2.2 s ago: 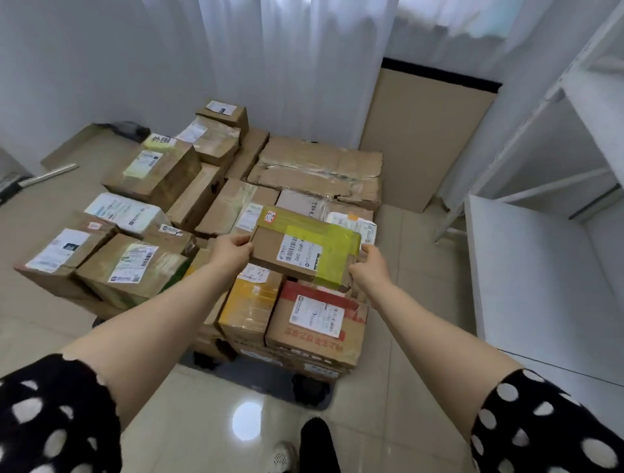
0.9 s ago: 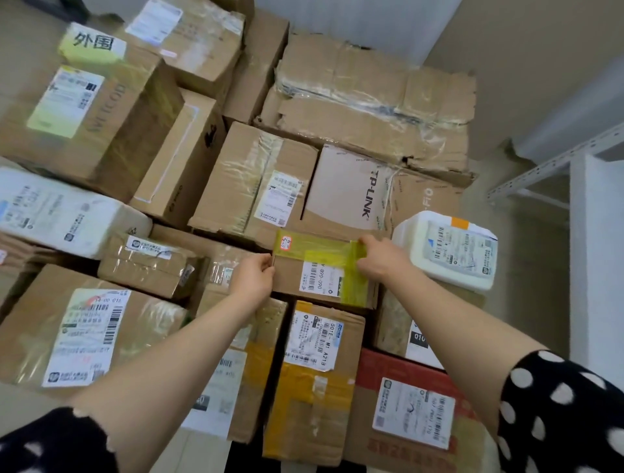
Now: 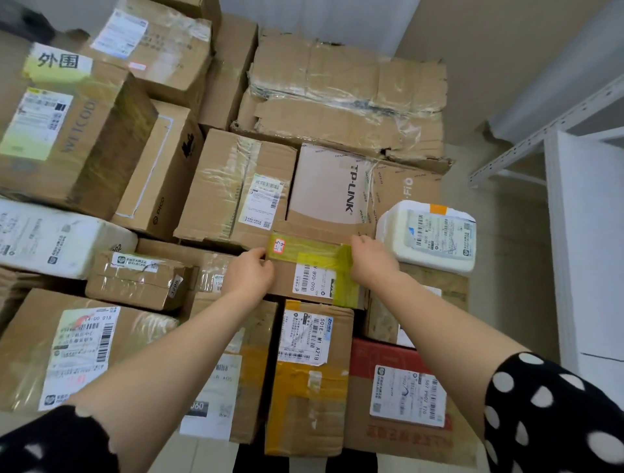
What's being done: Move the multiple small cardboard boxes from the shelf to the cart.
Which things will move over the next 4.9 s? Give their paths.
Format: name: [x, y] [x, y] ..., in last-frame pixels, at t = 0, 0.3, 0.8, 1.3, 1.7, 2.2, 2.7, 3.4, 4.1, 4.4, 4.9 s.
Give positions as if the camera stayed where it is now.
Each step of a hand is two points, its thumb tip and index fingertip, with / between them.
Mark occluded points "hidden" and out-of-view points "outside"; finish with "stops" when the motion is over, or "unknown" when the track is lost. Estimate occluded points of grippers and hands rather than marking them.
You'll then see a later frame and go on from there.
small cardboard box with yellow-green tape: [314, 271] [333, 275] stops
left hand: [266, 257]/[266, 248] [339, 236]/[335, 207] outside unknown
right hand: [360, 261]/[355, 239] [395, 273]/[402, 247] outside unknown

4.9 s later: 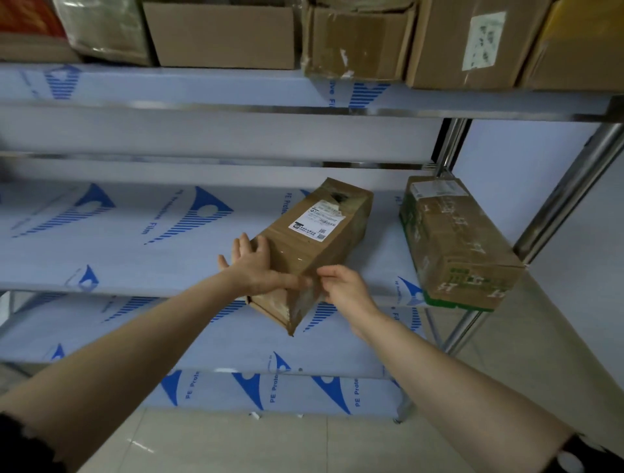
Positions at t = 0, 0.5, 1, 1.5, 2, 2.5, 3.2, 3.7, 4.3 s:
long brown box with torn label and black mark: [310, 249] [289, 255] [296, 254] [286, 250] [217, 260] outside outside outside hidden
left hand: [305, 282]/[260, 233] [228, 286]/[218, 228] [219, 256]/[212, 260] [195, 254]/[199, 262] [92, 279]/[96, 286] outside unknown
right hand: [324, 282]/[314, 272] [352, 232]/[366, 225] [358, 212]/[367, 212] [358, 217]/[356, 226] [296, 222]/[292, 234] [1, 288]/[1, 289] outside outside outside

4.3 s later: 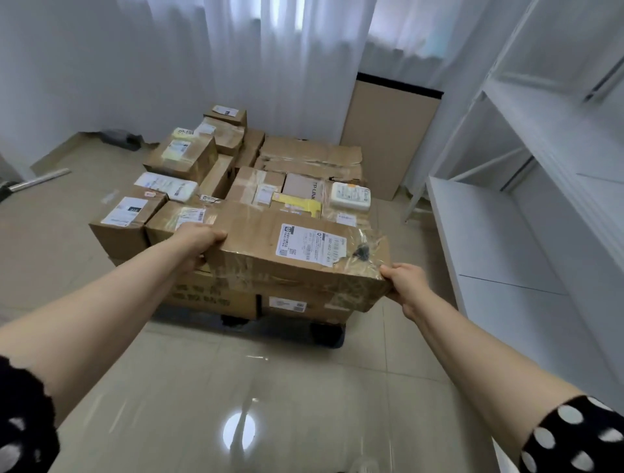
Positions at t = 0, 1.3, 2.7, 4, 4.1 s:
long brown box with torn label and black mark: [297, 256] [377, 142] [337, 178] [338, 175] [341, 174]
left hand: [227, 230]/[218, 229] [353, 126]/[341, 122] [314, 163]/[302, 163] [319, 167]/[305, 163] [325, 166]/[313, 162]
right hand: [380, 270]/[378, 267] [419, 147]/[416, 148] [373, 185]/[373, 182] [374, 180]/[378, 184] [379, 177]/[381, 179]

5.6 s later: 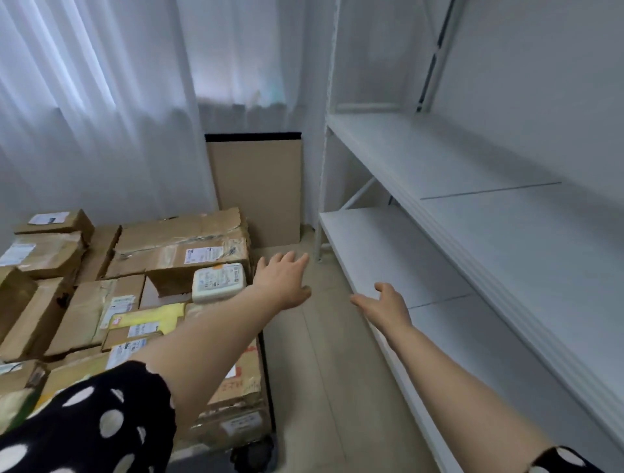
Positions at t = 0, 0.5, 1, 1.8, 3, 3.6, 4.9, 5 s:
left hand: [310, 286]/[308, 249] outside/[548, 411] unknown
right hand: [353, 294]/[377, 282] outside unknown

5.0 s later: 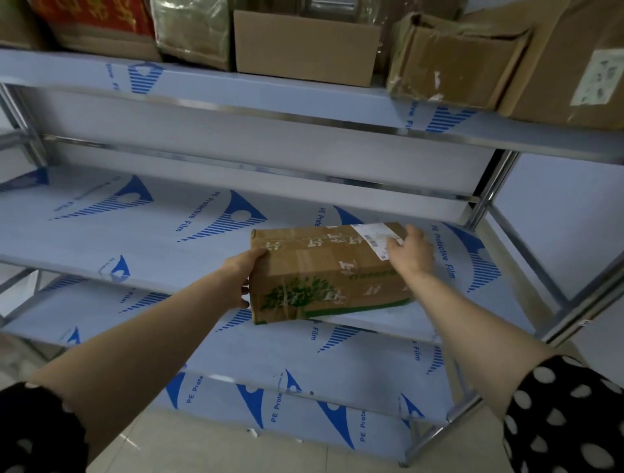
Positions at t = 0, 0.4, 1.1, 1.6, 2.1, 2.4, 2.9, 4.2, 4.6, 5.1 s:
brown box with green print: [330, 271] [345, 270] [213, 307] outside outside outside outside outside outside outside
left hand: [270, 249]/[259, 267] [271, 254]/[260, 271] [90, 327]/[81, 353] outside unknown
right hand: [389, 238]/[406, 228] [401, 240]/[402, 252] [274, 240]/[278, 247] outside outside outside outside outside outside outside

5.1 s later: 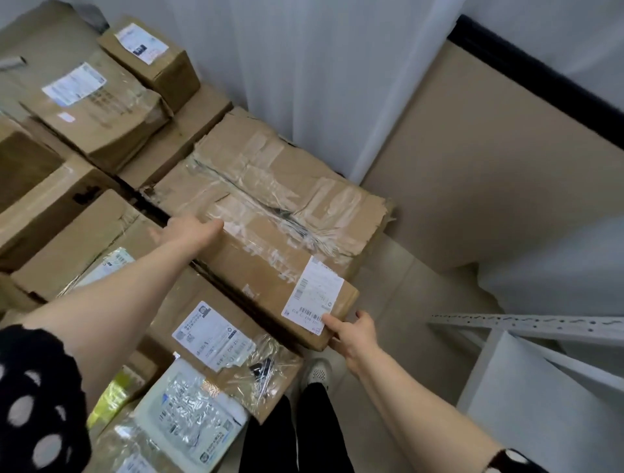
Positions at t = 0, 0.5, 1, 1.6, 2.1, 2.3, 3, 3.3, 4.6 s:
brown box with green print: [275, 268] [270, 277] [264, 277] [262, 277] [267, 301] [267, 301] [274, 263] [286, 256] [294, 231]
left hand: [220, 216]/[202, 233] [207, 221]/[195, 231] [182, 231]/[180, 245] [182, 238]/[182, 245] [209, 288]/[205, 267] [238, 305]/[235, 280] [230, 246]/[215, 237] [237, 228]/[211, 214] [229, 206]/[205, 207]
right hand: [320, 321]/[352, 310] [314, 323]/[346, 290] [313, 325]/[349, 293] [315, 324]/[346, 286] [323, 368]/[347, 316] [322, 362]/[345, 317] [318, 294]/[363, 280] [324, 288]/[341, 283] [353, 251]/[358, 239]

